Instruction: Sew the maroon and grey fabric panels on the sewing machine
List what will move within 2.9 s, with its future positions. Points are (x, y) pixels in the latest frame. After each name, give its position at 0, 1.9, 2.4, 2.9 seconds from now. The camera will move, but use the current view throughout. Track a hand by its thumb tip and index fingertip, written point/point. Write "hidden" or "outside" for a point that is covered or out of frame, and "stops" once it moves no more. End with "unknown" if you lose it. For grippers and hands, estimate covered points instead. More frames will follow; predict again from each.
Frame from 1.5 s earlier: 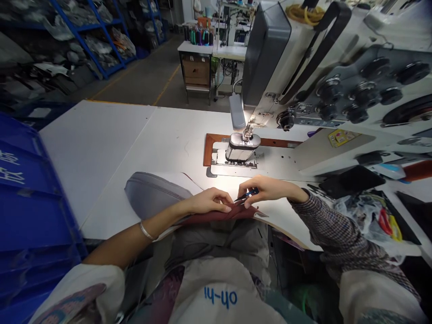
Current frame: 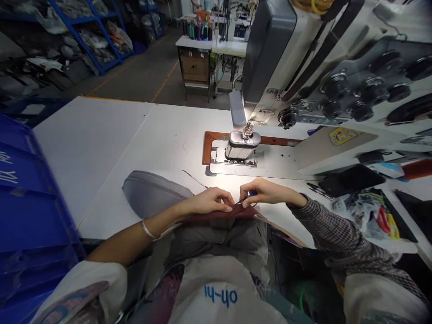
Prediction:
grey and maroon sewn panel: (186, 207) (129, 131) (40, 122) (40, 122)
blue thread snips: (246, 198) hidden hidden (274, 196)
right hand: (243, 207)/(243, 204) outside unknown

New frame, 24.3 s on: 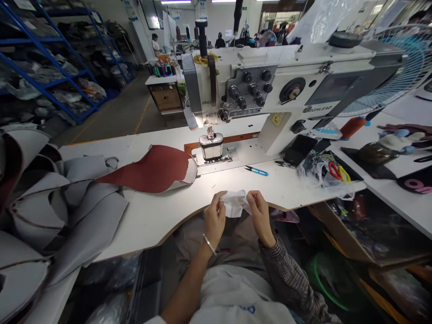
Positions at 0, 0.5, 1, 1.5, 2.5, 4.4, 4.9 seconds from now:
white tissue: (235, 202) (235, 201) (245, 194) (229, 198) (252, 212) (230, 210) (227, 202)
left hand: (223, 202)/(227, 193) (227, 200)/(229, 193) (218, 191)/(215, 188) (207, 179)/(205, 180) (254, 204)/(251, 198) (227, 211)/(226, 203) unknown
right hand: (248, 196)/(246, 199) (243, 194)/(241, 194) (264, 193)/(263, 191) (253, 217)/(246, 213) (262, 190)/(262, 192) unknown

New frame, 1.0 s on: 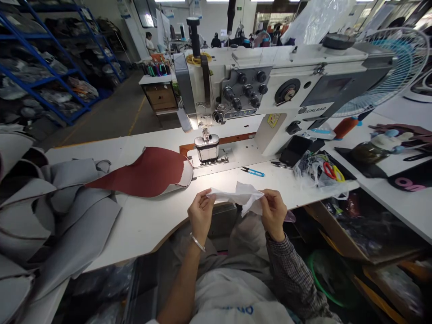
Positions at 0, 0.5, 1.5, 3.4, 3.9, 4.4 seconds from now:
white tissue: (241, 197) (225, 202) (249, 216) (226, 214) (223, 206) (220, 197)
left hand: (214, 195)/(210, 191) (202, 182)/(201, 183) (251, 207)/(247, 201) (223, 215)/(222, 207) unknown
right hand: (260, 195)/(259, 194) (250, 222)/(242, 218) (259, 193)/(258, 194) unknown

